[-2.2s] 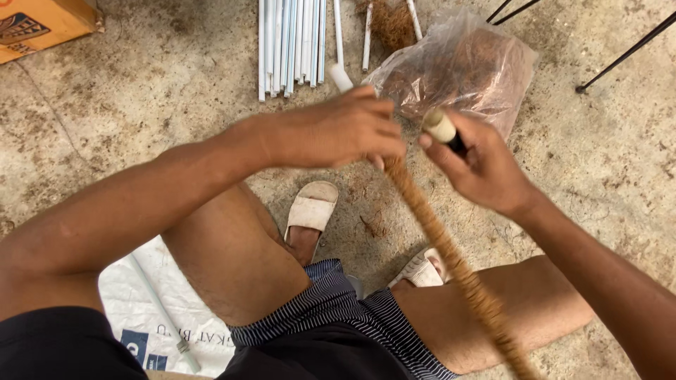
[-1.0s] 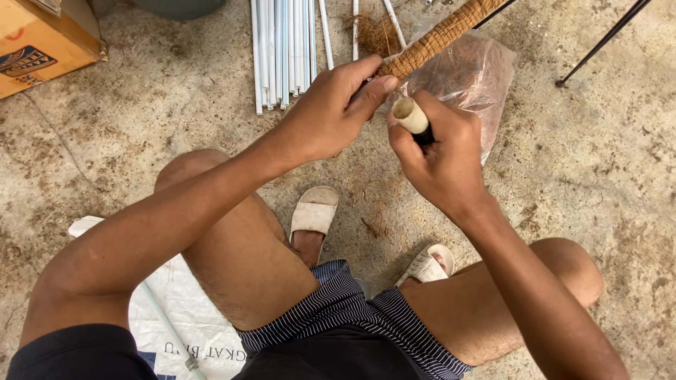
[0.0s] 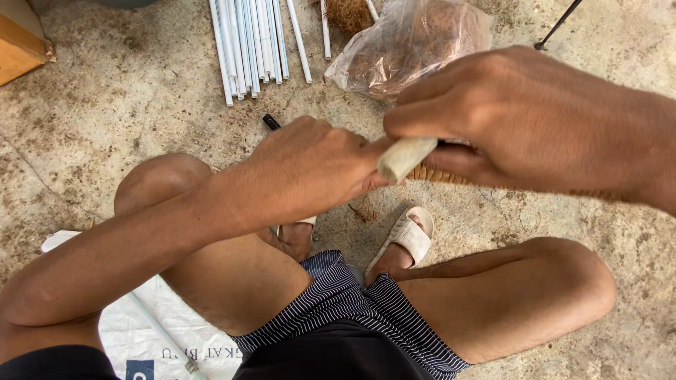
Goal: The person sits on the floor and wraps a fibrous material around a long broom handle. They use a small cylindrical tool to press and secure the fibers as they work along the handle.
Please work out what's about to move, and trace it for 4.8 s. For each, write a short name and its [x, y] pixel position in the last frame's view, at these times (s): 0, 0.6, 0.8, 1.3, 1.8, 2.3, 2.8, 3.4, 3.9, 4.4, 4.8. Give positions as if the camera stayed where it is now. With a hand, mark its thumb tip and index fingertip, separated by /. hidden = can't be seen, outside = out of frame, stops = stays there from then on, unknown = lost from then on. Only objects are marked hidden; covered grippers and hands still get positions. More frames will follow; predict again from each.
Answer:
white pipe wrapped in brown coconut fiber: [465, 178] [455, 238] [443, 214] [438, 5] outside [358, 22] [337, 44] [354, 55] [399, 51] [456, 72] [469, 83]
cream tube spool of black thread: [414, 154] [402, 135] [393, 104] [427, 71] [418, 40] [403, 89] [388, 101] [389, 112] [392, 111] [398, 123] [397, 128]
left hand: [390, 188]/[372, 161] [356, 178]/[358, 160] [345, 134]/[356, 129] [381, 76]/[387, 106] [346, 63]/[374, 88] [349, 118]/[369, 133] [347, 114]/[366, 125] [353, 119]/[368, 109] [376, 142]/[360, 104] [385, 142]/[382, 137] [386, 150]/[385, 145]
right hand: [428, 172]/[414, 145] [387, 163]/[381, 157] [372, 127]/[374, 131] [402, 79]/[400, 93] [391, 59]/[390, 90] [379, 103]/[385, 122] [364, 116]/[361, 122] [370, 127]/[370, 133] [375, 130]/[377, 136] [391, 142]/[394, 139] [391, 147]/[402, 144]

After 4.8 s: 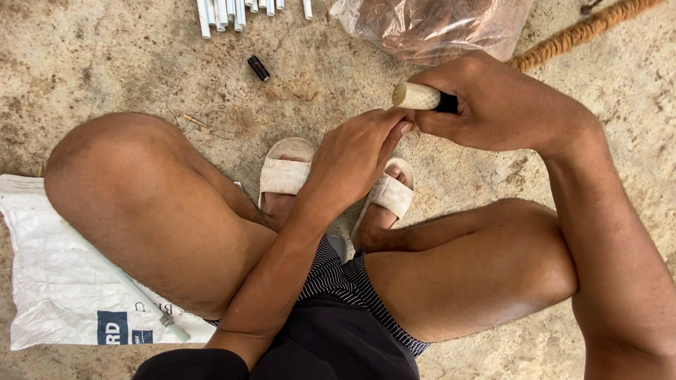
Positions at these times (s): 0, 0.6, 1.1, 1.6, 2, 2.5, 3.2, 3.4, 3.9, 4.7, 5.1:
white pipe wrapped in brown coconut fiber: [539, 54] [488, 162] [478, 144] [481, 29] [385, 44] [393, 57] [394, 67] [392, 66] [396, 66] [394, 73] [410, 88]
cream tube spool of black thread: [427, 99] [416, 109] [404, 83] [384, 87] [473, 121] [500, 150] [502, 161] [493, 167] [490, 172] [519, 162] [550, 102]
left hand: [408, 127]/[406, 117] [411, 166]/[410, 150] [399, 140]/[399, 124] [393, 114]/[384, 109] [371, 83]/[408, 84] [379, 96]/[412, 105] [387, 112]/[415, 117] [386, 116]/[417, 114] [382, 116]/[414, 118] [368, 106]/[416, 111] [407, 113]/[428, 113]
right hand: [414, 124]/[428, 120] [407, 132]/[427, 135] [388, 107]/[397, 99] [392, 102]/[398, 92] [442, 108]/[441, 118] [457, 139]/[444, 144] [464, 146]/[458, 155] [456, 156]/[451, 159] [453, 162]/[447, 162] [468, 148]/[461, 158] [506, 82]/[488, 117]

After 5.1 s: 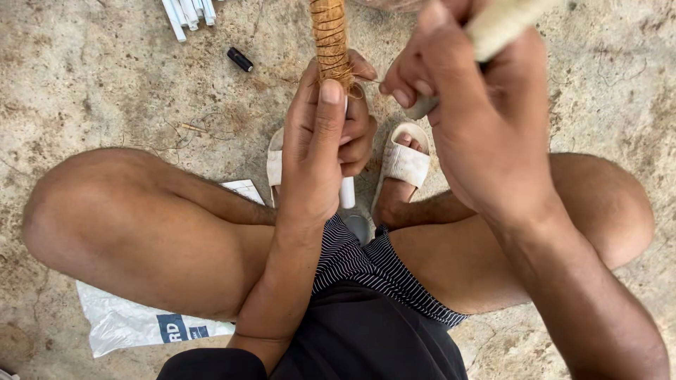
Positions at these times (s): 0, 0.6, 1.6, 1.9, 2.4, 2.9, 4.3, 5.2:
white pipe wrapped in brown coconut fiber: [334, 58] [446, 47] outside outside outside outside outside outside
cream tube spool of black thread: [488, 37] hidden outside outside outside outside outside outside
small tuft of brown coconut fiber: hidden hidden hidden hidden hidden hidden [354, 23] [310, 8]
left hand: [334, 90]/[367, 80] [377, 10]/outside [353, 104]/[346, 88] [356, 110]/[352, 104] [343, 19]/[353, 20] [320, 5]/[339, 30] [343, 9]/[351, 19] [294, 9]/[311, 57]
right hand: [424, 26]/[420, 74] outside outside outside outside outside outside outside

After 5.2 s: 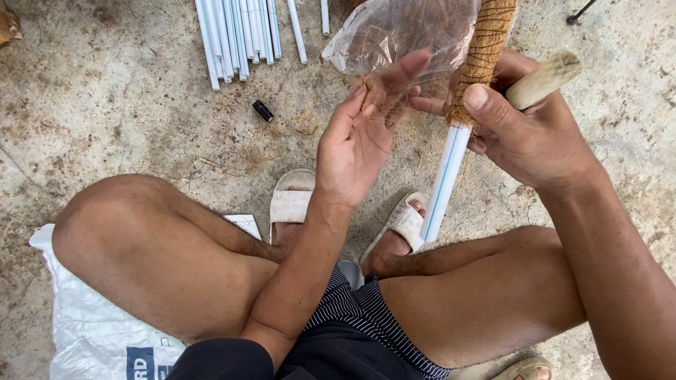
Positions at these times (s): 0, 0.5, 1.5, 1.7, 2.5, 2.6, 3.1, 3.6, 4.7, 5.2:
white pipe wrapped in brown coconut fiber: [475, 79] [468, 93] [492, 91] [496, 92] [497, 95] [497, 95] [496, 93] [495, 84] [494, 81] [493, 63]
cream tube spool of black thread: [537, 85] [533, 108] [558, 100] [563, 100] [563, 102] [562, 100] [562, 99] [564, 88] [560, 88] [557, 77]
small tuft of brown coconut fiber: [370, 90] [350, 88] [344, 93] [354, 96] [355, 127] [355, 125] [353, 123] [364, 115] [364, 97] [377, 94]
left hand: [357, 88]/[364, 122] [337, 87]/[360, 84] [357, 91]/[358, 91] [357, 84]/[370, 103] [315, 83]/[330, 115] [308, 78]/[327, 117] [326, 72]/[339, 81] [355, 88]/[374, 113] [343, 88]/[376, 97] [360, 98]/[389, 92]
right hand: [473, 95]/[454, 89] [449, 133]/[452, 136] [480, 119]/[478, 136] [485, 119]/[488, 139] [485, 119]/[485, 132] [493, 119]/[482, 128] [492, 117]/[483, 121] [491, 103]/[486, 113] [482, 96]/[478, 103] [476, 75]/[475, 80]

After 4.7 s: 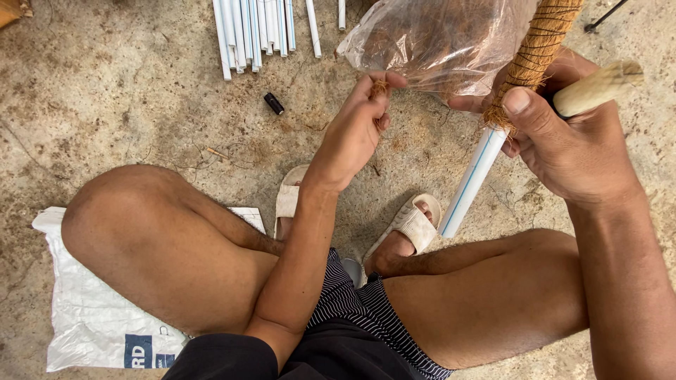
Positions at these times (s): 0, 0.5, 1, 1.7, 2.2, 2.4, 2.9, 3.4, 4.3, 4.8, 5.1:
white pipe wrapped in brown coconut fiber: [520, 82] [519, 64] [550, 44] [543, 29] [545, 33] [550, 34] [552, 40] [556, 36] [539, 40] [539, 38] [549, 32]
cream tube spool of black thread: [589, 92] [584, 81] [570, 95] [564, 84] [569, 70] [571, 70] [572, 68] [575, 60] [567, 56] [573, 52] [587, 49]
small tuft of brown coconut fiber: [378, 93] [394, 90] [474, 85] [489, 61] [495, 61] [495, 61] [490, 68] [497, 74] [473, 48] [491, 52] [493, 41]
left hand: [358, 83]/[390, 93] [377, 93]/[406, 89] [453, 93]/[454, 81] [486, 79]/[463, 88] [498, 84]/[477, 93] [494, 85]/[477, 85] [495, 93]/[504, 47] [490, 76]/[503, 66] [489, 50]/[483, 5] [504, 31]/outside [483, 5]/outside
right hand: [508, 97]/[500, 104] [501, 75]/[497, 80] [514, 88]/[505, 74] [529, 51]/[514, 79] [538, 56]/[506, 87] [543, 52]/[505, 89] [517, 54]/[492, 78] [541, 37]/[507, 72] [515, 54]/[493, 70] [520, 48]/[501, 59] [531, 42]/[509, 59]

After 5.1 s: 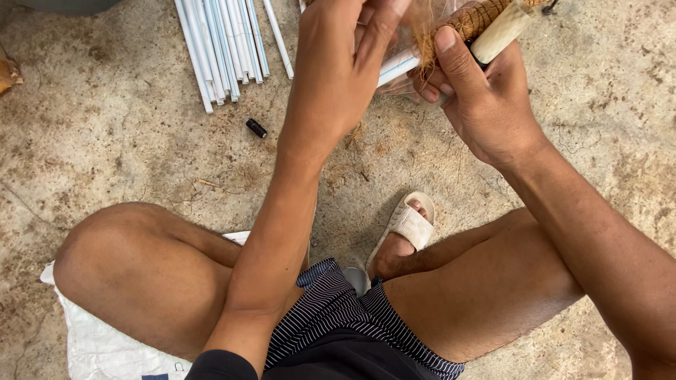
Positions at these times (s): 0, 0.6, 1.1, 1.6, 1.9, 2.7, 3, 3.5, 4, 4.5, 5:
white pipe wrapped in brown coconut fiber: [459, 26] [443, 38] [440, 28] [442, 25] [444, 28] [446, 35] stops
cream tube spool of black thread: [496, 36] [492, 37] [483, 34] [487, 32] [484, 34] [497, 29] stops
small tuft of brown coconut fiber: [420, 42] [400, 43] [388, 40] [389, 34] [389, 35] [418, 44] [415, 39] [416, 42] [411, 41] [415, 52] [412, 45]
left hand: [402, 12]/[396, 4] [433, 54]/[418, 39] [422, 49]/[415, 29] [422, 28]/[405, 0] [415, 35]/[400, 21] [437, 51]/[425, 42] [440, 47]/[428, 38] [441, 48]/[442, 31] [439, 45]/[432, 35] [442, 47]/[433, 34] [443, 43]/[430, 22]
right hand: [444, 38]/[434, 56] [459, 26]/[436, 44] [432, 51]/[426, 68] [433, 42]/[428, 72] [433, 45]/[429, 74] [460, 19]/[441, 48] [463, 19]/[444, 44] [460, 23]/[442, 40] [459, 21]/[444, 49] stops

